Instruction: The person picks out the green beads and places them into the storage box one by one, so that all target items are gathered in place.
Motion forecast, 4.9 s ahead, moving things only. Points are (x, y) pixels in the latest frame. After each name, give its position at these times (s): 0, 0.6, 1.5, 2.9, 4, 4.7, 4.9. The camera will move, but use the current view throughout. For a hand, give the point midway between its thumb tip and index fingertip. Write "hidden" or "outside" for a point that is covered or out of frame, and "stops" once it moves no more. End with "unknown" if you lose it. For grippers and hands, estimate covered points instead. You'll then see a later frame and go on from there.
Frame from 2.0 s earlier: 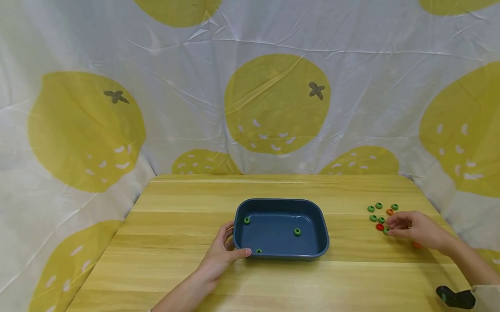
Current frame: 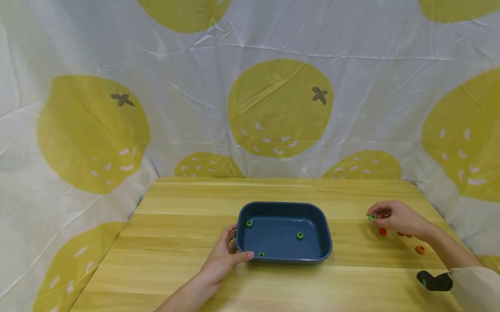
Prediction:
green bead: (372, 217) (353, 209) (329, 203) (277, 205) (261, 220) stops
right hand: (365, 220) (347, 212) (322, 207) (271, 208) (258, 208) (273, 207) (280, 206)

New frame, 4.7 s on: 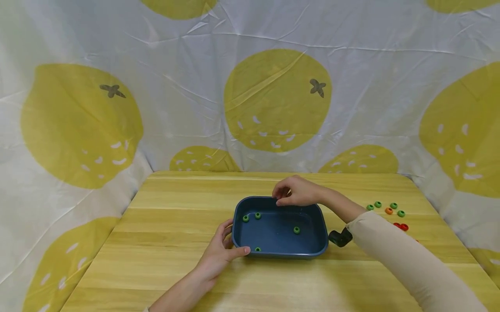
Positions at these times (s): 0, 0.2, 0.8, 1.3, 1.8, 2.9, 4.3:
right hand: (270, 202) (277, 202) (298, 198) (317, 197) (339, 194) (385, 196) (395, 212)

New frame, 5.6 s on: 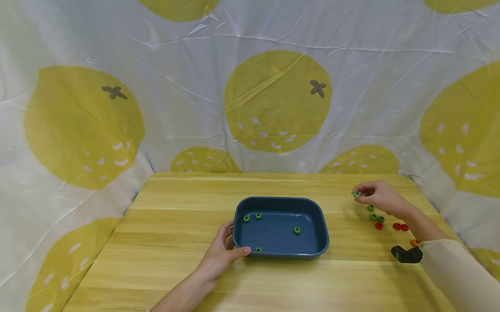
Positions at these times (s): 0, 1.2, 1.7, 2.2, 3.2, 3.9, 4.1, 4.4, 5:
green bead: (356, 194) (314, 194) (300, 196) (282, 198) (258, 216) stops
right hand: (349, 196) (308, 198) (294, 200) (276, 201) (251, 200) (263, 200) (269, 199) (277, 199) (297, 198)

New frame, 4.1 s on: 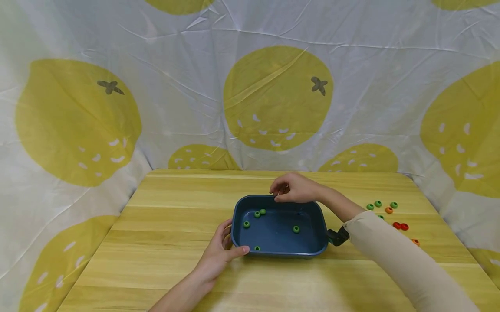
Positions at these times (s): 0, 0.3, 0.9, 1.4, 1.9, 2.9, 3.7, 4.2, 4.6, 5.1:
right hand: (268, 198) (276, 199) (297, 197) (314, 197) (333, 194) (370, 190) (388, 203) (387, 206) (388, 205) (386, 200)

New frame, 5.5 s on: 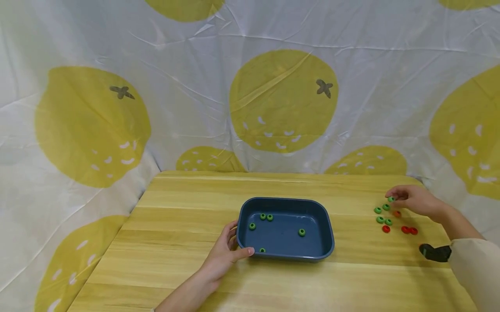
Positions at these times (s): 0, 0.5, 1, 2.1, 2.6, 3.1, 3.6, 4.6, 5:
green bead: (391, 198) (372, 198) (348, 196) (303, 198) (281, 200) (268, 200) (265, 220) stops
right hand: (382, 201) (365, 201) (341, 200) (296, 202) (274, 203) (261, 204) (266, 203) (300, 200) (320, 201)

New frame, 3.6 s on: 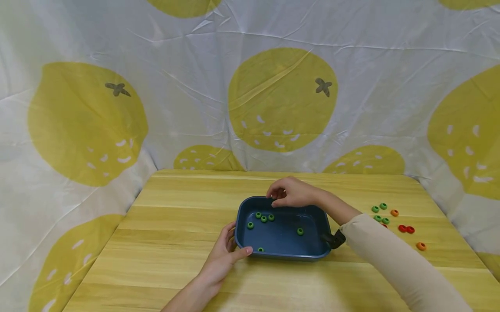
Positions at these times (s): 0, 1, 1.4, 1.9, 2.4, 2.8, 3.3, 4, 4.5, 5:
green bead: (385, 220) (385, 220) (385, 220) (385, 220) (385, 220) (385, 220) (386, 220) (386, 216) (368, 205) (350, 202)
right hand: (264, 203) (299, 200) (319, 201) (340, 202) (362, 206) (374, 213) (381, 222) (379, 219) (361, 208) (345, 206)

